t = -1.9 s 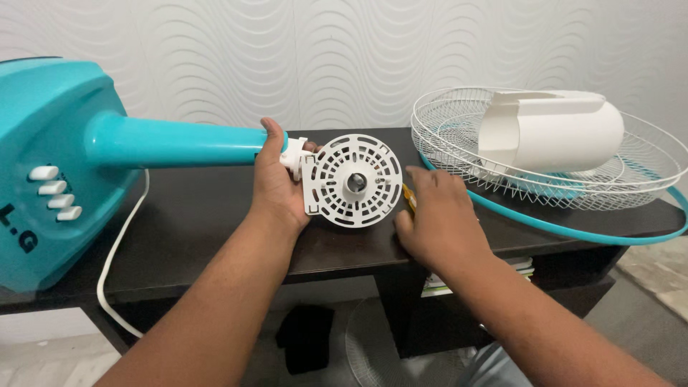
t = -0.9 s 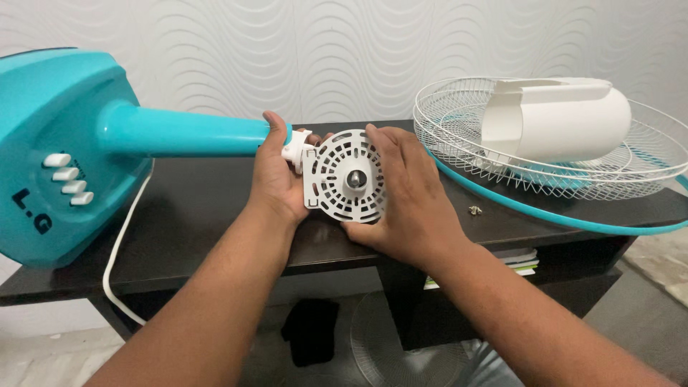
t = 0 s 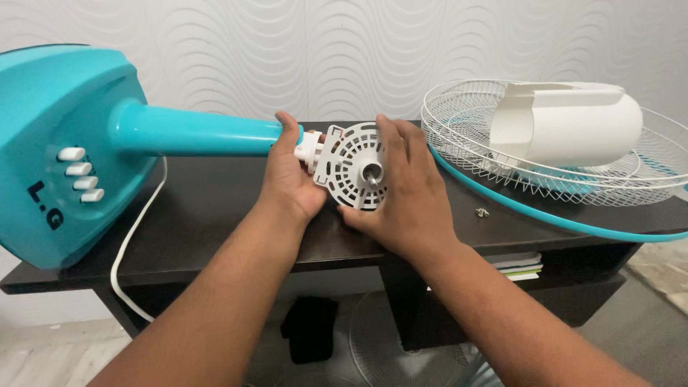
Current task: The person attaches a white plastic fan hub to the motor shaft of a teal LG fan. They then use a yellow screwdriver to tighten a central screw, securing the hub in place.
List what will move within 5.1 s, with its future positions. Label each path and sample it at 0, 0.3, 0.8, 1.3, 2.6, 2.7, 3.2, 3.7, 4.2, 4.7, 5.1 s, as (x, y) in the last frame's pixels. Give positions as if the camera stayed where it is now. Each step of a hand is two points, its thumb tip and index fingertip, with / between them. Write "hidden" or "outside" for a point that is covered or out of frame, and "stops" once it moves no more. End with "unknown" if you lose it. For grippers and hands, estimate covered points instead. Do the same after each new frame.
teal LG fan body: (129, 129) (129, 127) (131, 129) (134, 128) (113, 139) (113, 143) (125, 153) (129, 158) (126, 155) (131, 158) (129, 161)
left hand: (276, 109)/(312, 129) (276, 113)/(313, 130) (276, 112)/(315, 129) (283, 112)/(315, 130) (355, 148)/(318, 175) (355, 150)/(328, 170) (323, 211)/(334, 145) (334, 202)/(341, 172) (328, 201)/(337, 171) (326, 206)/(327, 182) (325, 211)/(325, 186)
right hand: (348, 211)/(383, 116) (349, 210)/(380, 116) (349, 214)/(374, 119) (349, 212)/(378, 117) (358, 210)/(388, 115) (361, 212)/(387, 117) (361, 209)/(394, 117) (359, 204)/(386, 122) (369, 210)/(374, 137) (366, 214)/(379, 114) (365, 215)/(372, 116)

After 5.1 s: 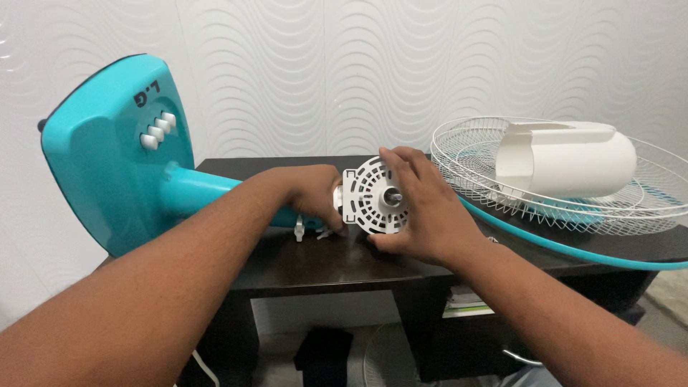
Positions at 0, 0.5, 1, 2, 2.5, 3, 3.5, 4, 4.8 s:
right hand: (378, 241)/(385, 148) (375, 241)/(388, 149) (375, 241)/(388, 147) (519, 223)/(531, 209) (491, 248)/(496, 234) (491, 247)/(497, 239) (489, 246)/(495, 230) (488, 243)/(489, 238) (521, 223)/(515, 217)

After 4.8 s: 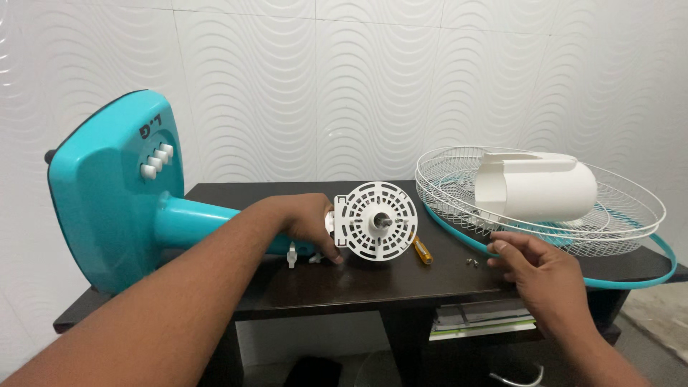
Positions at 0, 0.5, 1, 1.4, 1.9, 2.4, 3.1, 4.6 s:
small metal screw: (489, 246) (415, 249) (392, 206) (358, 217) stops
right hand: (501, 248)/(495, 243) (415, 249)/(413, 245) (398, 214)/(402, 207) (362, 222)/(366, 215) (367, 229)/(368, 220) (366, 231)/(372, 224) (361, 228)/(373, 222) (363, 225)/(373, 223)

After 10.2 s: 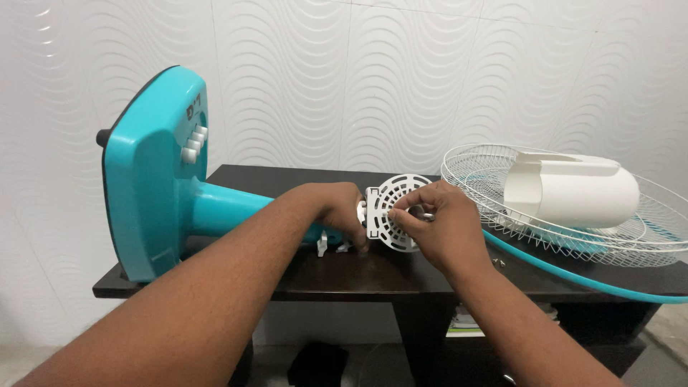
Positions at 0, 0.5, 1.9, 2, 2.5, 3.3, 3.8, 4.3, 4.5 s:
right hand: (394, 216)/(402, 214) (391, 221)/(395, 214) (393, 221)/(396, 216) (391, 222)/(398, 219) (391, 224)/(398, 219) (391, 222)/(396, 217) (397, 238)/(411, 197) (512, 283)/(528, 266) (475, 268)/(484, 251)

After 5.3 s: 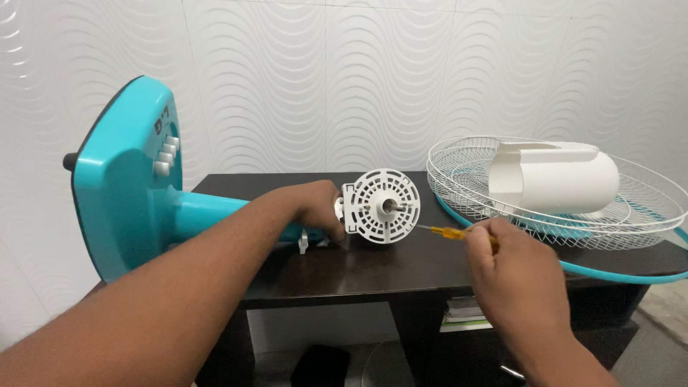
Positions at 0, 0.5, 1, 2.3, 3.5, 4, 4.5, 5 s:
yellow screwdriver: (451, 233) (396, 213) (397, 219) (398, 223) (395, 221) (393, 216) (400, 210) (400, 211)
right hand: (481, 230)/(478, 244) (405, 224)/(416, 206) (405, 231)/(414, 217) (406, 232)/(416, 226) (399, 227)/(410, 221) (385, 220)/(402, 219) (404, 213)/(421, 207) (409, 220)/(428, 201)

